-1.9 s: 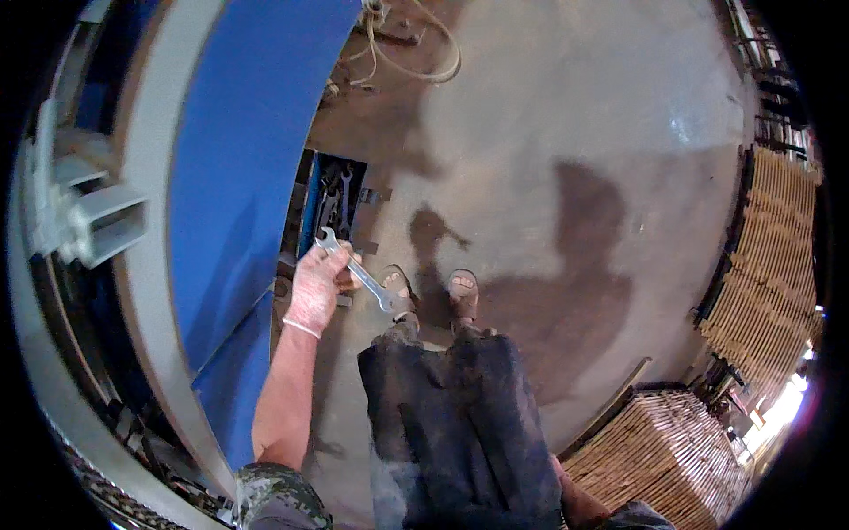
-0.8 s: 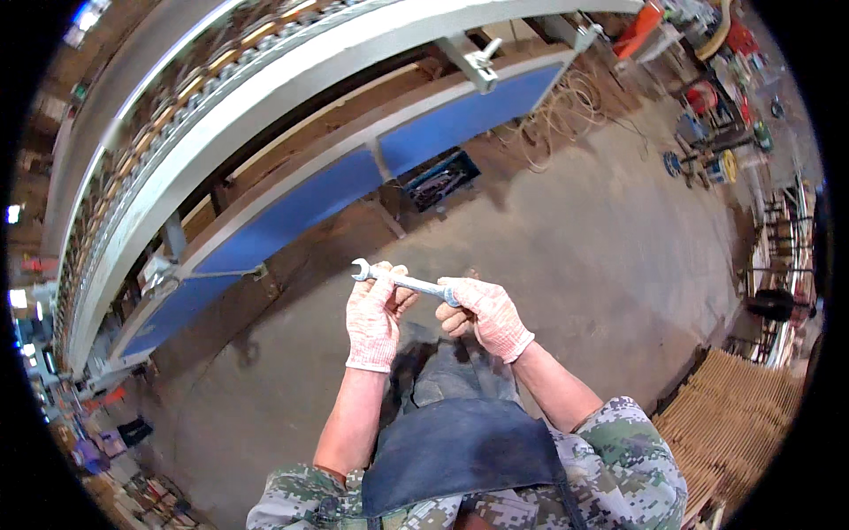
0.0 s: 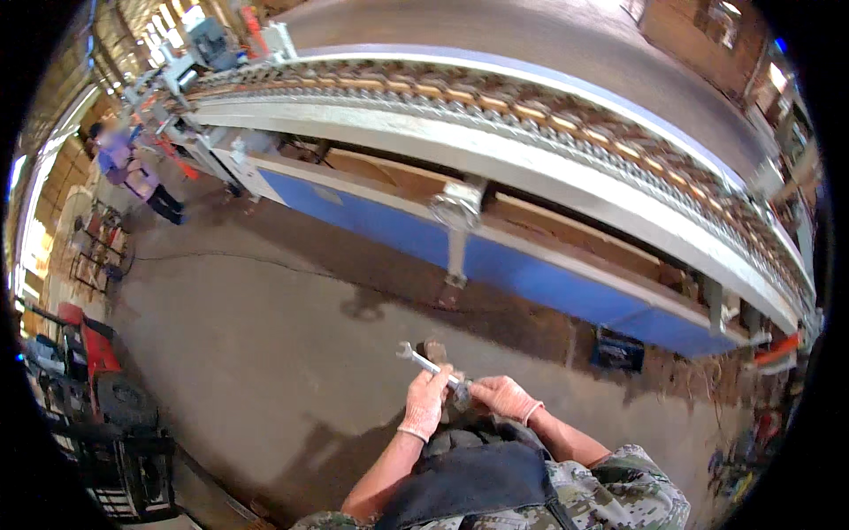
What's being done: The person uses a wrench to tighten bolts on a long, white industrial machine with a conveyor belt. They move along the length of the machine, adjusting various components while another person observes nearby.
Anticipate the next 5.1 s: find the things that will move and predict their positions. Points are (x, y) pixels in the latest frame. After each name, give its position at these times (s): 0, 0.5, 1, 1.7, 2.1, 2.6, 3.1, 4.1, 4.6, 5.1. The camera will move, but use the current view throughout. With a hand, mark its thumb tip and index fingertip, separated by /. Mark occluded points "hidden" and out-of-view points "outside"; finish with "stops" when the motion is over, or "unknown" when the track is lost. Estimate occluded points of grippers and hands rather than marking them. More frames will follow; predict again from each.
silver open-end wrench: (432, 370) (331, 304) (245, 213) (279, 37) (275, 35) (276, 31) (289, 29) (269, 33) (259, 31) (248, 30)
metal adjustment bolt: hidden (266, 26) (266, 26) (266, 26) (266, 26) (270, 26) (268, 26) (264, 27) (254, 26) (243, 29)
left hand: (447, 369)/(451, 373) (328, 310)/(333, 317) (230, 218)/(236, 220) (222, 146)/(226, 147) (226, 115)/(229, 115) (233, 114)/(234, 112) (236, 113)/(237, 111) (236, 115)/(238, 112) (236, 114)/(237, 111) (260, 69)/(260, 70)
right hand: (472, 393)/(472, 398) (340, 302)/(330, 297) (249, 209)/(257, 210) (277, 42)/(285, 43) (271, 43)/(276, 44) (272, 41)/(274, 42) (280, 41)/(286, 41) (263, 42)/(272, 30) (258, 41)/(257, 35) (250, 42)/(246, 37)

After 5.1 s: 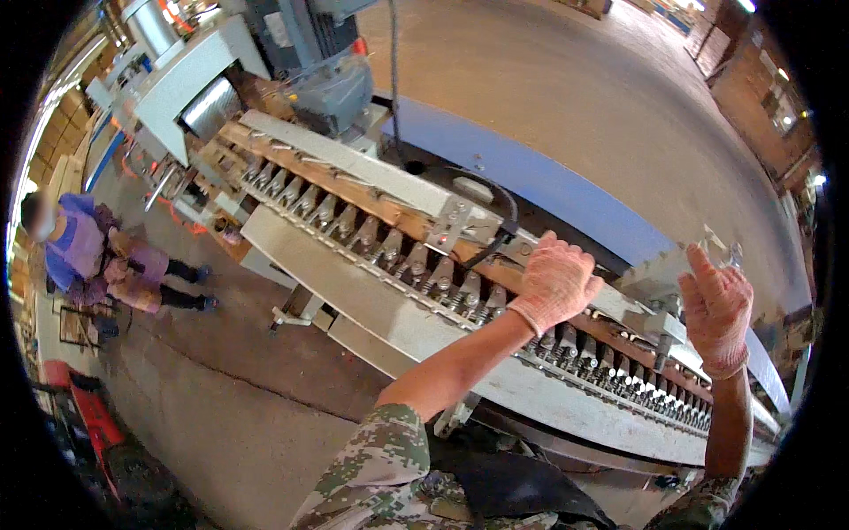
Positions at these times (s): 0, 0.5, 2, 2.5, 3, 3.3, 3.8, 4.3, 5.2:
silver open-end wrench: (734, 262) (715, 212) (738, 282) (736, 280) (742, 224) (744, 226) (753, 265) (737, 282) (731, 233)
left hand: (593, 279)/(579, 267) (604, 274)/(585, 266) (597, 269)/(577, 265) (585, 308)/(580, 268) (590, 312)/(583, 272) (585, 308)/(578, 271) (583, 307)/(575, 270) (582, 306)/(577, 270) (585, 313)/(574, 272)
right hand: (692, 276)/(694, 246) (680, 132)/(682, 119) (732, 340)/(736, 296) (702, 331)/(698, 310) (708, 152)/(708, 151) (736, 204)/(737, 201) (762, 264)/(757, 293) (727, 337)/(747, 285) (670, 200)/(657, 160)

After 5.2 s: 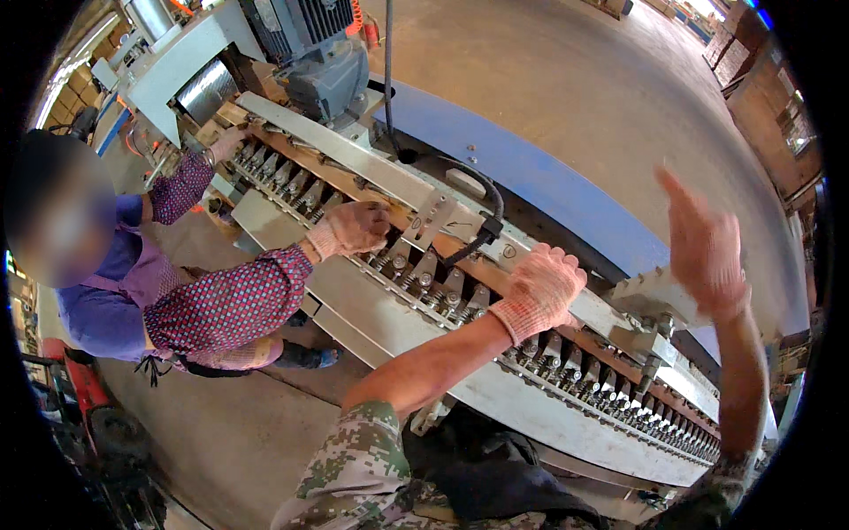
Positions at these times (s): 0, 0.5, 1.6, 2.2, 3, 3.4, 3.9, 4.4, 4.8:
silver open-end wrench: (739, 257) (737, 236) (700, 232) (736, 314) (735, 331) (733, 272) (727, 227) (710, 211) (712, 230)
metal adjustment bolt: (737, 275) (737, 272) (675, 262) (739, 291) (759, 298) (733, 275) (727, 274) stops
left hand: (573, 325)/(566, 280) (568, 324)/(566, 282) (718, 256)/(698, 256) (737, 269)/(717, 274) (726, 277)/(716, 279) (705, 259)/(710, 268) (728, 294)/(717, 257) (728, 269)/(709, 246) (727, 272)/(717, 255)
right hand: (677, 216)/(667, 169) (710, 183)/(708, 179) (720, 179)/(715, 152) (769, 356)/(774, 324) (699, 417)/(699, 435) (635, 243)/(623, 195) (702, 150)/(703, 148) (680, 159)/(663, 154) (715, 147)/(696, 126)

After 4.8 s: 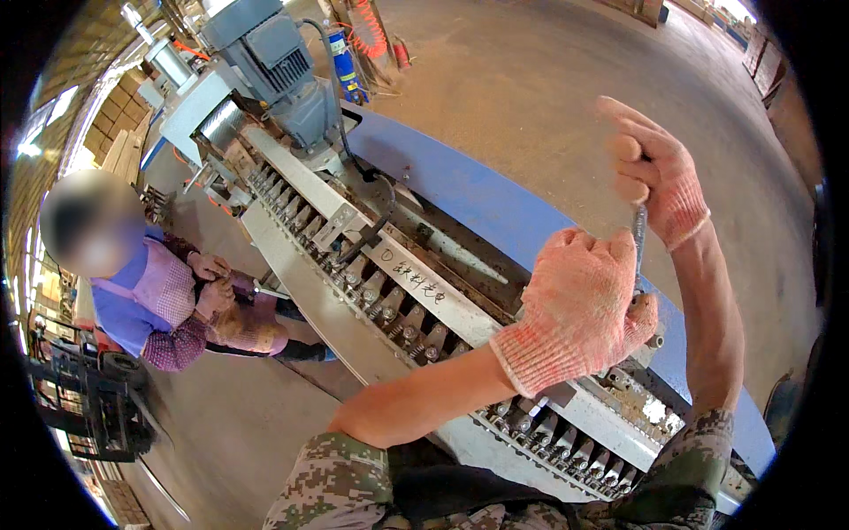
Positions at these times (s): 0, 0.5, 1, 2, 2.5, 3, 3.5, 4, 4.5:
silver open-end wrench: (638, 236) (688, 309) (658, 354) (660, 396) (498, 431) (301, 372) (285, 403) (280, 402) (287, 406)
metal adjustment bolt: (667, 298) (651, 298) (624, 314) (628, 309) stops
left hand: (640, 292)/(616, 266) (659, 324)/(651, 272) (631, 349)/(635, 288) (621, 288)/(612, 272) (488, 464)/(515, 438) (310, 362)/(318, 372) (292, 407)/(289, 414) (287, 406)/(286, 413) (291, 410)/(292, 418)
right hand: (628, 125)/(605, 105) (750, 317)/(757, 283) (706, 432)/(728, 380) (650, 440)/(668, 405) (495, 468)/(519, 436) (350, 448)/(361, 439) (366, 382)/(371, 389) (386, 380)/(396, 382) (387, 376)/(379, 379)

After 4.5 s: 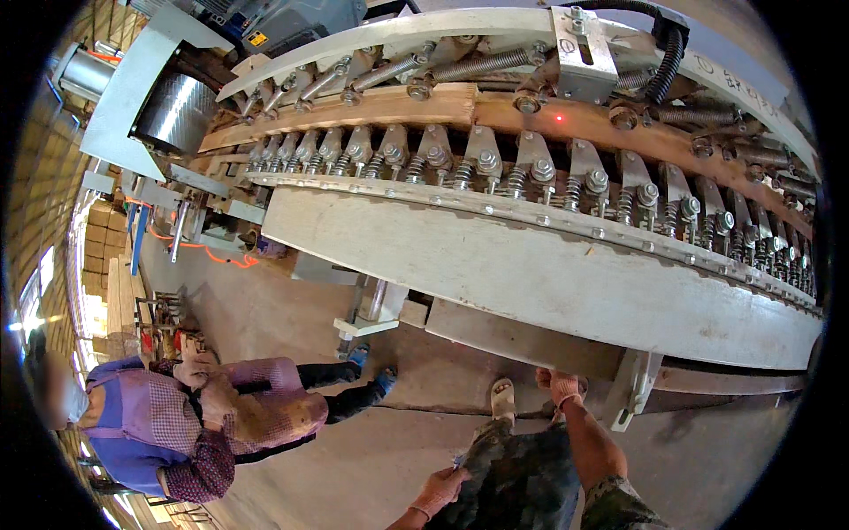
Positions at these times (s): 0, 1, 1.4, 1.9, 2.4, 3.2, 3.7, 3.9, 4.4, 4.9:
silver open-end wrench: (455, 469) (451, 461) (452, 455) (454, 449) (455, 442) (444, 428) (710, 419) (778, 380) hidden hidden
left hand: (465, 470)/(470, 479) (460, 467)/(462, 477) (464, 463)/(450, 475) (469, 452)/(455, 464) (465, 453)/(453, 467) (471, 442)/(479, 443) (798, 279)/(791, 258) unknown
right hand: (552, 356)/(545, 366) (537, 360)/(529, 363) (522, 367)/(515, 370) (524, 361)/(518, 363) (522, 364)/(517, 367) (462, 441)/(461, 428) (706, 444)/(695, 423) (778, 401)/(767, 385) unknown

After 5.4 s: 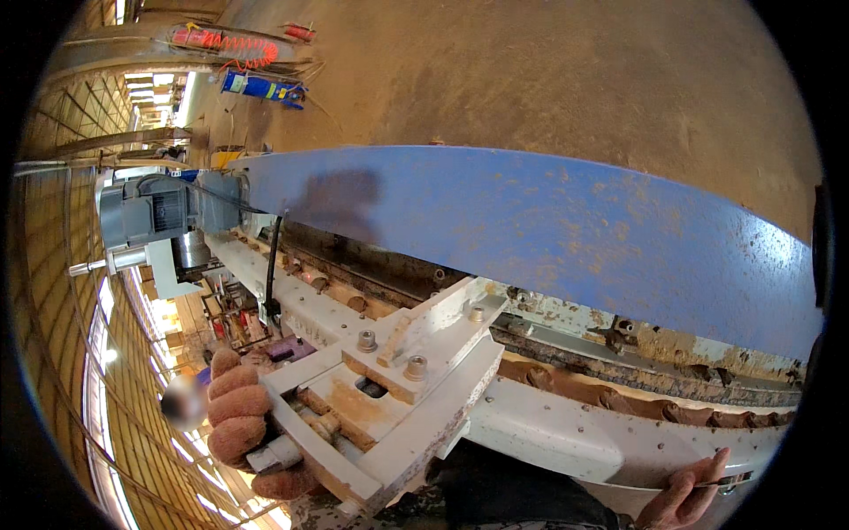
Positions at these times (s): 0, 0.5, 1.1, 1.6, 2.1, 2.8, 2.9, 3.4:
silver open-end wrench: (716, 482) (569, 500) (431, 492) (363, 509) (374, 518) outside (309, 455) hidden
metal adjustment bolt: (275, 454) (275, 454) (275, 454) (275, 454) (300, 457) (357, 512) (285, 450) hidden
left hand: (265, 490)/(258, 422) (302, 446)/(280, 397) (292, 323)/(303, 297) (387, 372)/(362, 316) (387, 385)/(369, 327) (349, 391)/(347, 336) (352, 386)/(348, 330) (276, 396)/(297, 323)
right hand: (687, 488)/(720, 454) (548, 516)/(573, 494) (413, 507)/(439, 492) (342, 495)/(385, 492) (344, 495)/(396, 508) outside/(513, 460) (445, 277)/(339, 163) (240, 288)/(224, 279)

